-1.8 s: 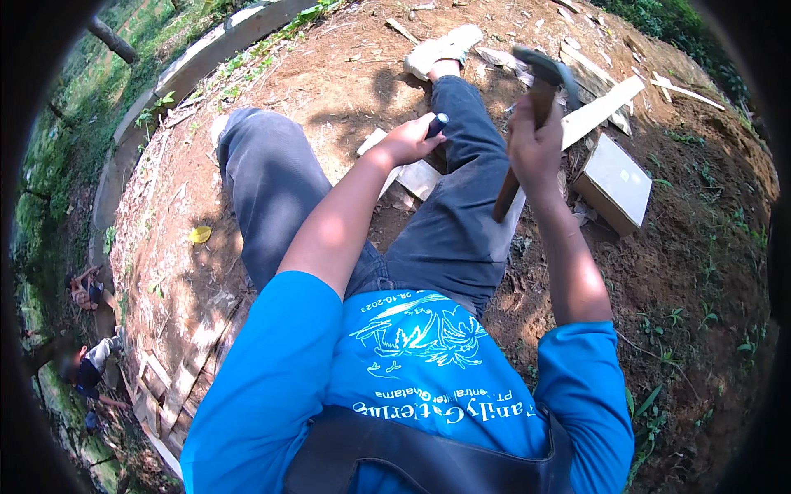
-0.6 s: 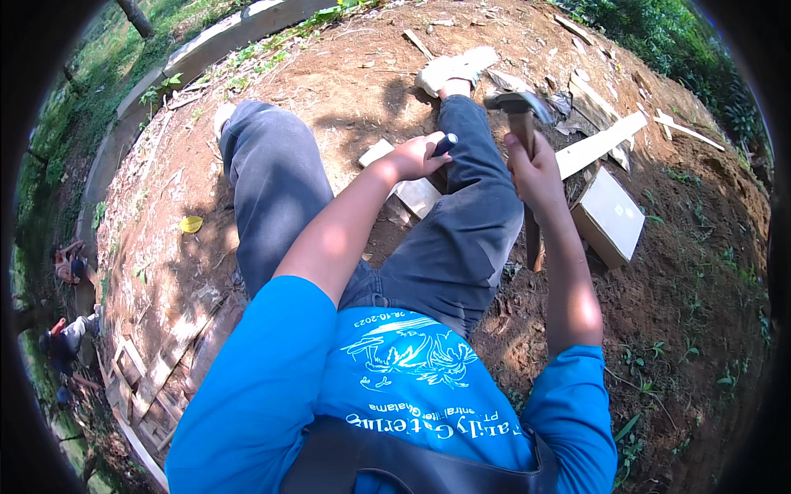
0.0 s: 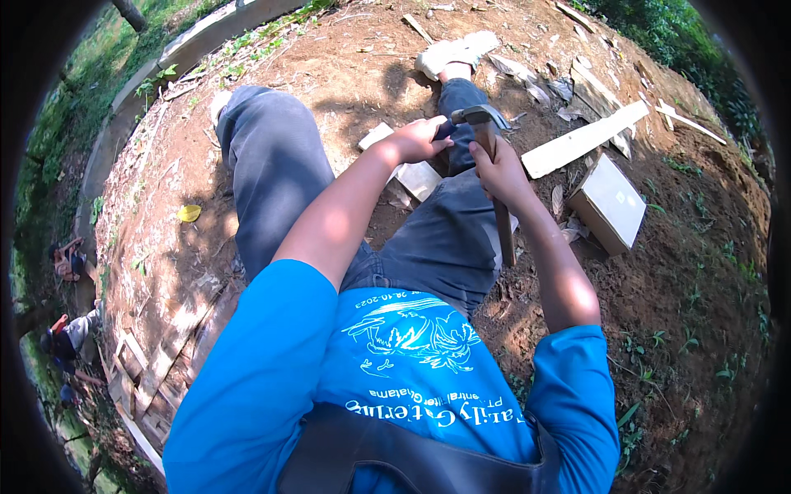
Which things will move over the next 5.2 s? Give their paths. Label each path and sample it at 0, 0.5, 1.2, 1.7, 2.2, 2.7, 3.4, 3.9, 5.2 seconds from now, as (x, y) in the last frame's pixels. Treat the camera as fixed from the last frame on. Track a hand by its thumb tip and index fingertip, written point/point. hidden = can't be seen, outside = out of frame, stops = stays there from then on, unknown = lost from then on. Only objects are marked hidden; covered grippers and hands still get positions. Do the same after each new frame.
claw hammer with wooden handle: (491, 161) (562, 119) (555, 126) (580, 141) (497, 190) (505, 192) (493, 160) hidden (504, 260)
blue-handled chisel: (439, 133) (432, 129) (429, 128) (431, 130) (394, 109) (375, 110) (409, 133) (409, 136) (430, 171)
left hand: (453, 142)/(446, 132) (444, 138)/(438, 127) (443, 134)/(437, 121) (450, 137)/(439, 132) (426, 104)/(412, 118) (402, 87)/(388, 101) (428, 158)/(412, 129) (383, 182)/(371, 172) (384, 182)/(375, 176)
right hand: (512, 123)/(510, 130) (546, 100)/(538, 124) (537, 109)/(532, 128) (578, 115)/(564, 122) (507, 164)/(494, 169) (518, 165)/(504, 168) (502, 123)/(489, 130) (500, 217)/(504, 213) (442, 174)/(433, 161)

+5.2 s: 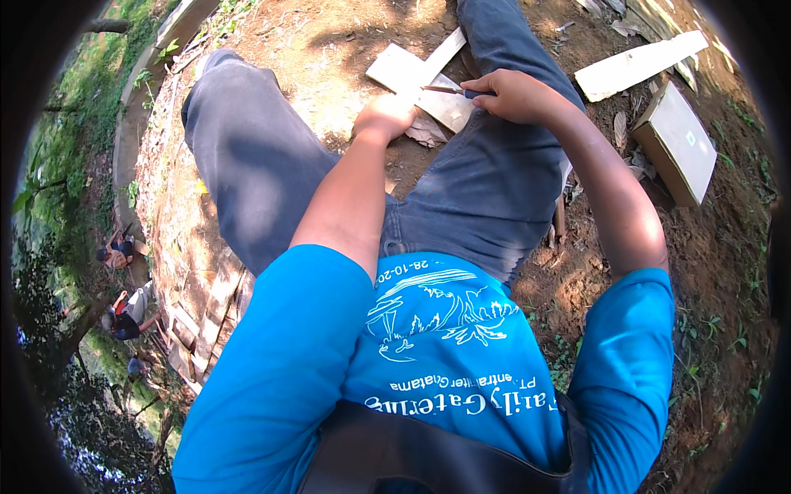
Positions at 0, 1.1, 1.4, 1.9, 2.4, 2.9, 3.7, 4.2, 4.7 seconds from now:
claw hammer with wooden handle: (560, 212) (560, 212) (560, 212) (560, 212) (560, 212) (570, 186) (581, 151) (612, 204) (570, 163)
blue-handled chisel: (467, 93) (486, 98) (461, 88) (454, 80) (448, 64) (441, 50) (446, 52) stops
narrow pale wooden strip: (407, 98) (408, 99) (405, 99) (406, 99) (398, 114) (398, 103) stops
left hand: (412, 111)/(402, 103) (410, 111)/(401, 104) (410, 112)/(401, 103) (414, 112)/(400, 102) (442, 91)/(422, 65) (445, 75)/(446, 55) (452, 76)/(452, 59) (456, 75)/(458, 56) (450, 72)/(456, 54)
right hand: (478, 100)/(465, 84) (504, 109)/(489, 88) (482, 91)/(467, 78) (462, 78)/(453, 68) (443, 58)/(442, 53) (551, 18)/(546, 16) (566, 147)/(568, 151) (547, 115)/(561, 83) (524, 130)/(537, 103)

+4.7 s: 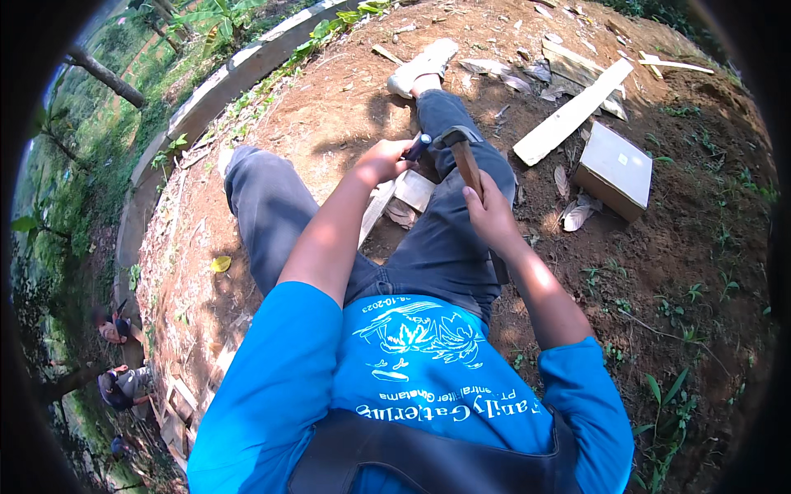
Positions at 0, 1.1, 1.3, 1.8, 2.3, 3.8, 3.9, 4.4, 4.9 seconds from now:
claw hammer with wooden handle: (472, 179) (541, 118) (456, 171) (481, 114) (554, 125) (494, 119) (454, 146) (548, 190) (507, 168)
blue-handled chisel: (414, 151) (405, 151) (416, 154) (404, 151) (410, 153) (402, 150) (414, 147) (410, 139) (361, 145)
left hand: (414, 166)/(417, 152) (403, 164)/(406, 155) (417, 164)/(421, 153) (401, 164)/(404, 154) (407, 165)/(412, 155) (401, 165)/(403, 155) (411, 163)/(413, 152) (437, 133)/(421, 146) (349, 110)/(352, 124)
right hand: (465, 191)/(473, 171) (570, 107)/(572, 84) (473, 179)/(477, 160) (514, 120)/(511, 105) (575, 118)/(577, 100) (535, 110)/(526, 100) (476, 148)/(479, 141) (548, 186)/(550, 194) (504, 183)/(500, 181)

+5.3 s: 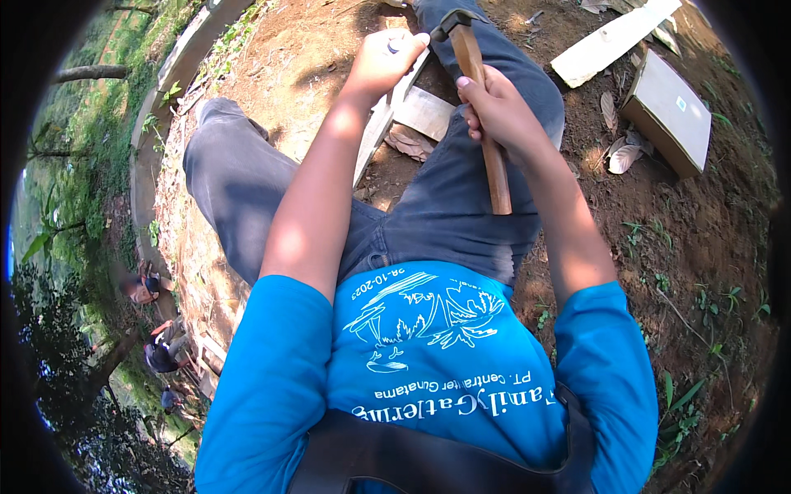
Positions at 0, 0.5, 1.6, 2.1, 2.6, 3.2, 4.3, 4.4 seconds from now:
claw hammer with wooden handle: (476, 93) (436, 116) stops
blue-handled chisel: (394, 49) (333, 78) (376, 63) (377, 64) (378, 63) (377, 65) (371, 66) (371, 68)
left hand: (425, 41)/(417, 55) (297, 37)/(301, 54) (389, 32)/(386, 46) (392, 31)/(390, 49) (386, 30)/(389, 43) (387, 34)/(388, 46) (387, 30)/(384, 47) (391, 29)/(386, 51)
right hand: (459, 80)/(455, 73) (419, 112)/(423, 90) (419, 119)/(420, 90) (420, 117)/(420, 92) (420, 117)/(420, 92) (417, 118)/(420, 93) (415, 110)/(417, 93) (416, 109)/(419, 100)

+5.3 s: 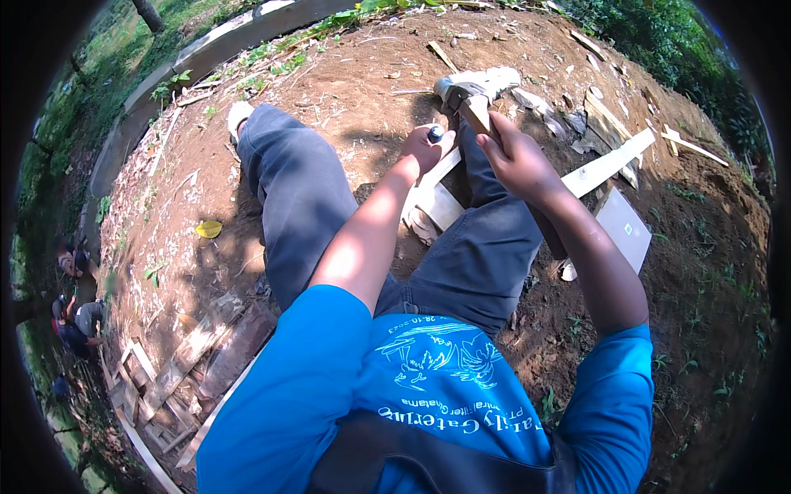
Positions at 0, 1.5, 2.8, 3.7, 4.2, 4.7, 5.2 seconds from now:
claw hammer with wooden handle: (497, 142) (493, 152) (521, 91) (507, 118) (509, 134) (539, 161) (558, 227)
blue-handled chisel: (434, 138) (434, 136) (426, 129) (436, 132) (430, 132) (413, 138) (417, 142)
left hand: (452, 135)/(442, 147) (455, 137)/(445, 142) (447, 130)/(435, 138) (456, 133)/(445, 141) (451, 134)/(439, 139) (439, 120)/(431, 134) (443, 136)/(426, 136)
right hand: (480, 133)/(486, 117) (474, 150)/(483, 139) (503, 81)/(503, 81) (485, 117)/(486, 107) (491, 132)/(495, 119) (527, 148)/(521, 141) (556, 212)/(552, 214)

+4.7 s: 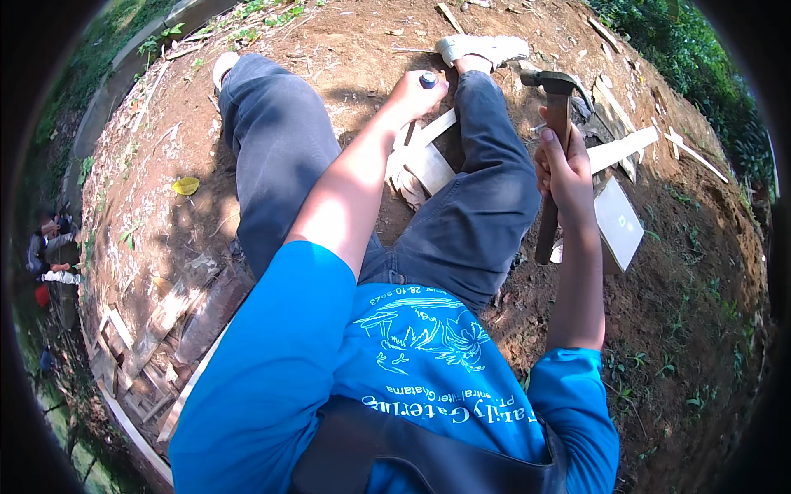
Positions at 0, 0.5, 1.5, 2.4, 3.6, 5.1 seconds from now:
claw hammer with wooden handle: (556, 146) (559, 216) hidden hidden hidden hidden
blue-handled chisel: (420, 99) (424, 103) (454, 163) (453, 181) (478, 165) (481, 161)
narrow pale wooden strip: (408, 149) (408, 149) (397, 162) (406, 158) (407, 157) (416, 156)
left hand: (451, 84)/(439, 98) (453, 101)/(434, 99) (389, 183)/(372, 163) (390, 175)/(388, 168) (388, 177)/(384, 164) (410, 159)/(403, 152)
right hand: (547, 129)/(540, 121) (559, 200)/(555, 201) (462, 111)/(464, 100) (459, 189)/(447, 178) (482, 155)/(484, 156) (485, 152)/(484, 154)

